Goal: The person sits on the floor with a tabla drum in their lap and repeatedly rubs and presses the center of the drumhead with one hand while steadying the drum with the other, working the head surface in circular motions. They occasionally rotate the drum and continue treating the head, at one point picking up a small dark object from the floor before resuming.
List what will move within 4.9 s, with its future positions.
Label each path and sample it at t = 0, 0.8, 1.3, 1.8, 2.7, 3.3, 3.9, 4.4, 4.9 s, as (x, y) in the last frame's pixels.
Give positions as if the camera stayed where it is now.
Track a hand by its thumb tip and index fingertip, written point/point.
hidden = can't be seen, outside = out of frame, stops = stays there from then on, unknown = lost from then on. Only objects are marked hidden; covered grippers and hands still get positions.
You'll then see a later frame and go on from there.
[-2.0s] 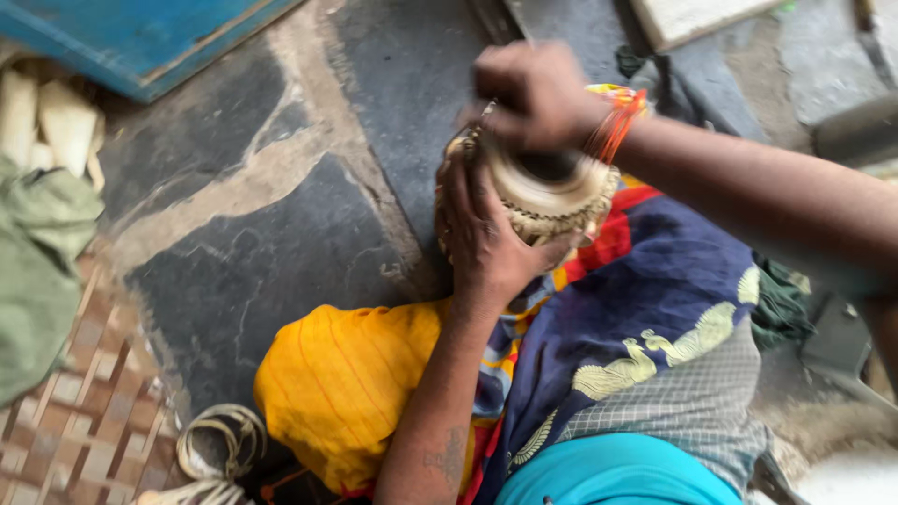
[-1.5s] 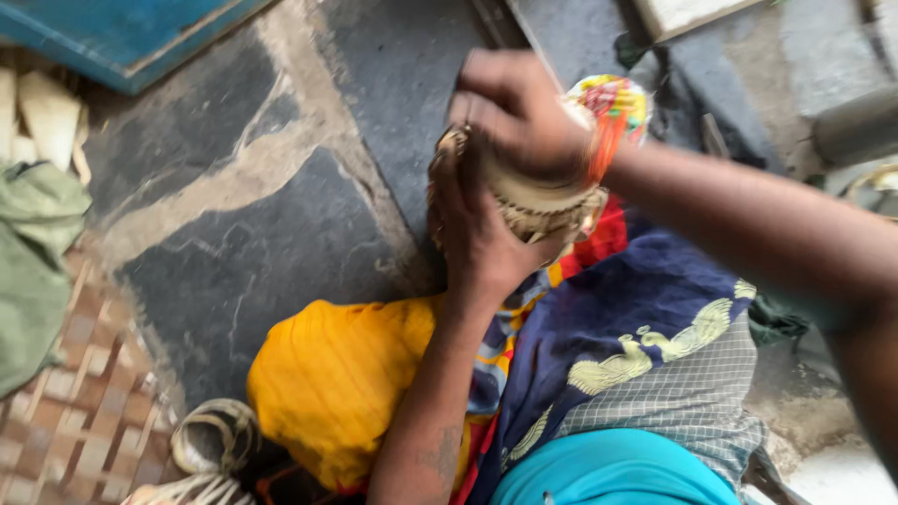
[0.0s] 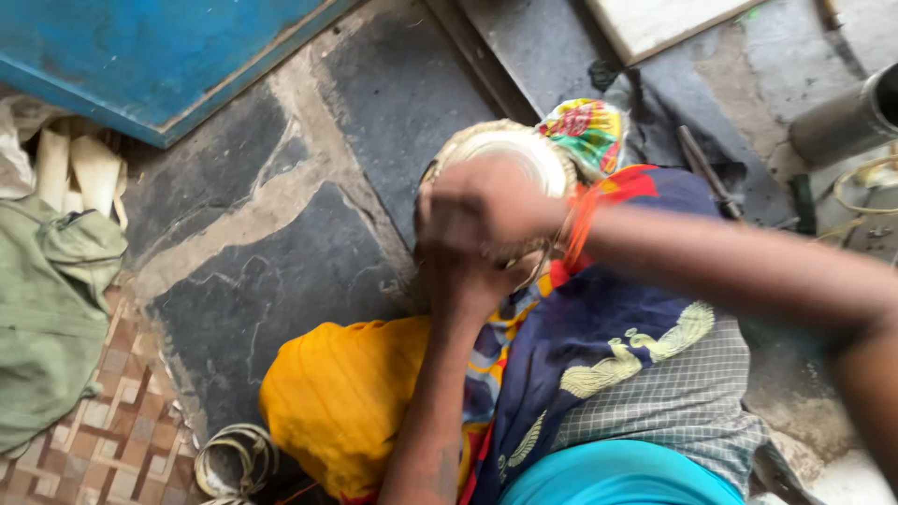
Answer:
small tabla drum with cream head and black center: (498, 189) (484, 246) (477, 250) (477, 250) (477, 250) (482, 244) (472, 237) (436, 213) (427, 223)
smooth black polishing stone: hidden (625, 157) (604, 178) (644, 250) (531, 429) (443, 354) hidden hidden hidden
left hand: (537, 259)/(454, 186) (520, 340)/(412, 270) (519, 366)/(474, 314) (570, 393)/(496, 312) (547, 415)/(553, 409) (419, 312)/(428, 297) (429, 156)/(427, 148) (438, 124)/(425, 111) (434, 101)/(415, 104)
right hand: (450, 192)/(462, 176) (635, 102)/(622, 129) (615, 134)/(607, 159) (643, 211)/(614, 243) (539, 305)/(509, 222) (532, 363)/(500, 294) (513, 301)/(486, 253) (469, 274)/(491, 164) (452, 264)/(464, 154)

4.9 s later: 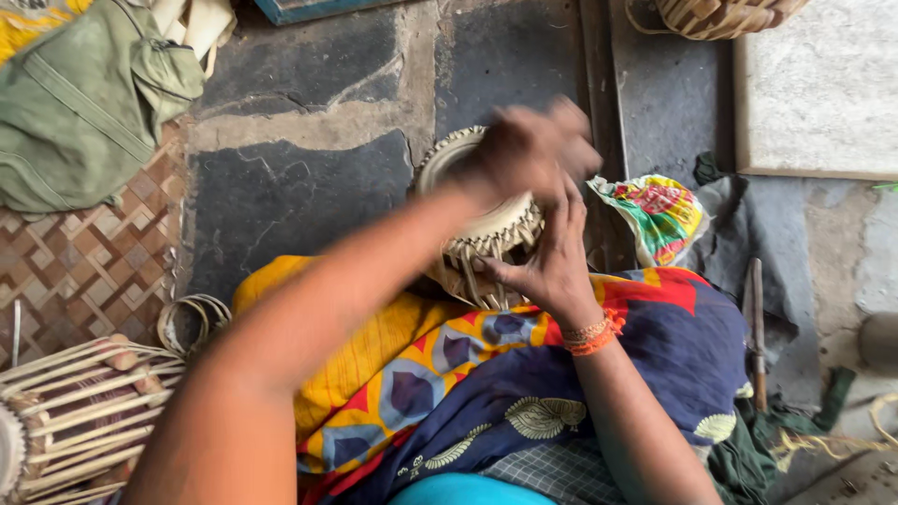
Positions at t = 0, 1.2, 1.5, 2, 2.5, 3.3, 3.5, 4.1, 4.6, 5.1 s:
small tabla drum with cream head and black center: (484, 217) (509, 226) (513, 219) (491, 214) (489, 216) (498, 215) (493, 222) (534, 246) (487, 214) (473, 228)
left hand: (554, 108)/(534, 101) (597, 212)/(587, 202) (603, 193)/(595, 184) (520, 137)/(519, 131) (525, 151)/(510, 147) (532, 134)/(523, 127) (570, 149)/(552, 140) (619, 235)/(602, 219) (564, 192)/(542, 179) (506, 116)/(494, 120)
right hand: (486, 267)/(554, 173) (556, 293)/(576, 209) (517, 298)/(590, 202) (485, 262)/(551, 160) (486, 271)/(559, 166) (495, 273)/(568, 176) (493, 276)/(563, 177) (584, 315)/(614, 209) (511, 287)/(565, 188) (470, 274)/(522, 180)

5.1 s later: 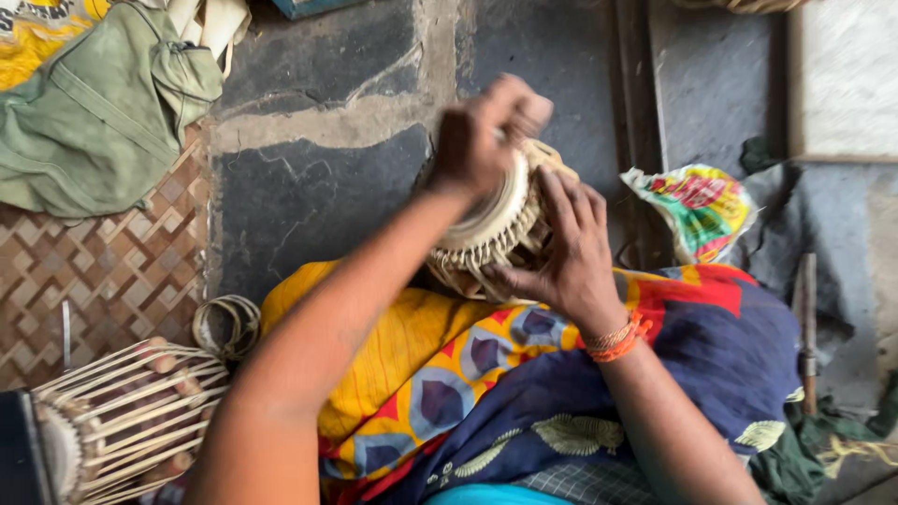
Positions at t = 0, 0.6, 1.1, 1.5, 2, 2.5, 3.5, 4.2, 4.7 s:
small tabla drum with cream head and black center: (498, 224) (510, 223) (516, 228) (529, 237) (526, 223) (579, 268) (565, 267) (589, 287) (534, 238)
smooth black polishing stone: hidden (520, 174) (501, 187) hidden hidden hidden hidden hidden hidden
left hand: (533, 105)/(520, 109) (551, 141)/(540, 127) (523, 152)/(516, 140) (534, 178)/(524, 160) (545, 186)/(542, 166) (576, 192)/(582, 173) (598, 235)/(610, 211) (607, 240)/(584, 254) (549, 178)/(557, 169)
right hand: (496, 272)/(551, 173) (497, 286)/(549, 185) (508, 292)/(573, 190) (519, 285)/(585, 189) (531, 301)/(607, 213) (617, 259)/(648, 211) (595, 238)/(615, 198) (556, 322)/(654, 243) (502, 303)/(586, 206)

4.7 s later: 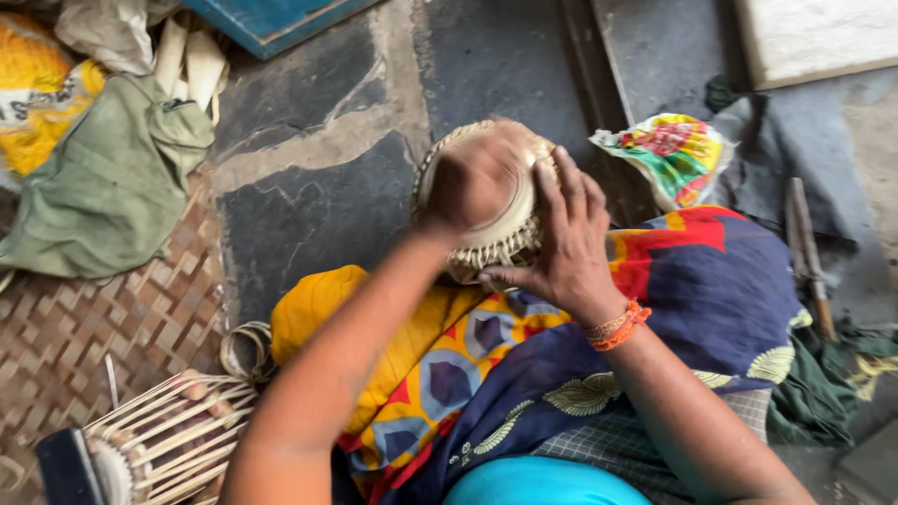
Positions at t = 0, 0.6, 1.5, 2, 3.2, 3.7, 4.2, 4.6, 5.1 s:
small tabla drum with cream head and black center: (487, 203) (485, 190) (520, 238) (520, 238) (565, 204) (589, 202) (583, 207) (587, 207) (591, 207)
smooth black polishing stone: hidden hidden hidden (623, 363) (570, 200) (622, 169) (641, 184) (646, 180) (628, 167)
left hand: (508, 151)/(514, 141) (493, 144)/(486, 150) (680, 338)/(695, 317) (558, 319)/(512, 240) (588, 273)/(513, 161) (607, 264)/(558, 146) (621, 276)/(566, 155) (619, 272)/(564, 155) (620, 266)/(566, 148)
right hand: (488, 281)/(547, 171) (485, 275)/(532, 169) (591, 269)/(600, 210) (627, 329)/(604, 332) (588, 156)/(590, 129) (611, 144)/(624, 118) (640, 133)/(632, 114) (650, 148)/(651, 145) (616, 144)/(618, 127)

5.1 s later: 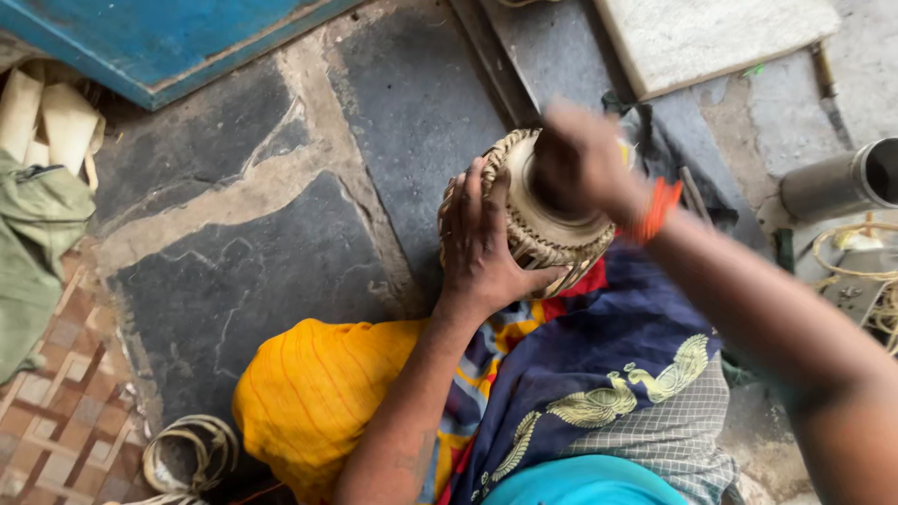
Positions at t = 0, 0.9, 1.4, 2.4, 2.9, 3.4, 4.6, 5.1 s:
smooth black polishing stone: (554, 175) hidden hidden hidden hidden hidden (539, 176) (534, 179)
left hand: (565, 265)/(502, 164) (580, 256)/(500, 157) (578, 260)/(500, 160) (575, 258)/(495, 165) (567, 256)/(495, 161) (567, 258)/(489, 166) (544, 261)/(473, 167) (537, 257)/(469, 163)
right hand: (540, 156)/(539, 141) (534, 132)/(506, 114) (534, 126)/(500, 90) (512, 140)/(481, 119) (505, 121)/(500, 105) (496, 159)/(493, 135) (522, 165)/(532, 149) (532, 144)/(545, 143)

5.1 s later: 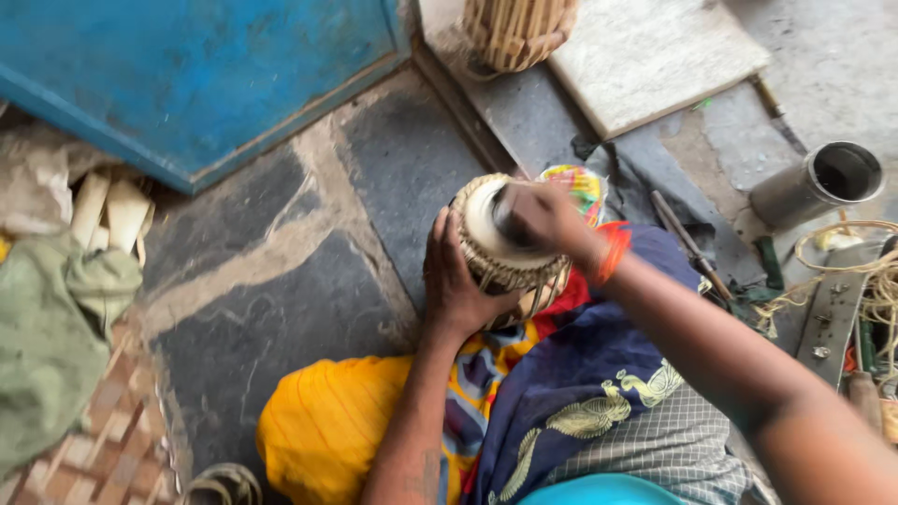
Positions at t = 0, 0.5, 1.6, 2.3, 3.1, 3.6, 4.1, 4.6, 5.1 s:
left hand: (526, 289)/(451, 211) (540, 288)/(461, 213) (544, 283)/(467, 209) (542, 285)/(465, 214) (541, 284)/(466, 213) (542, 288)/(467, 214) (542, 282)/(467, 213) stops
right hand: (503, 190)/(516, 188) (478, 190)/(492, 179) (470, 199)/(467, 195) (468, 202)/(476, 197) (460, 191)/(466, 182) (467, 194)/(473, 183) (461, 194)/(470, 182) (461, 179)/(470, 174) (466, 181)/(467, 183)

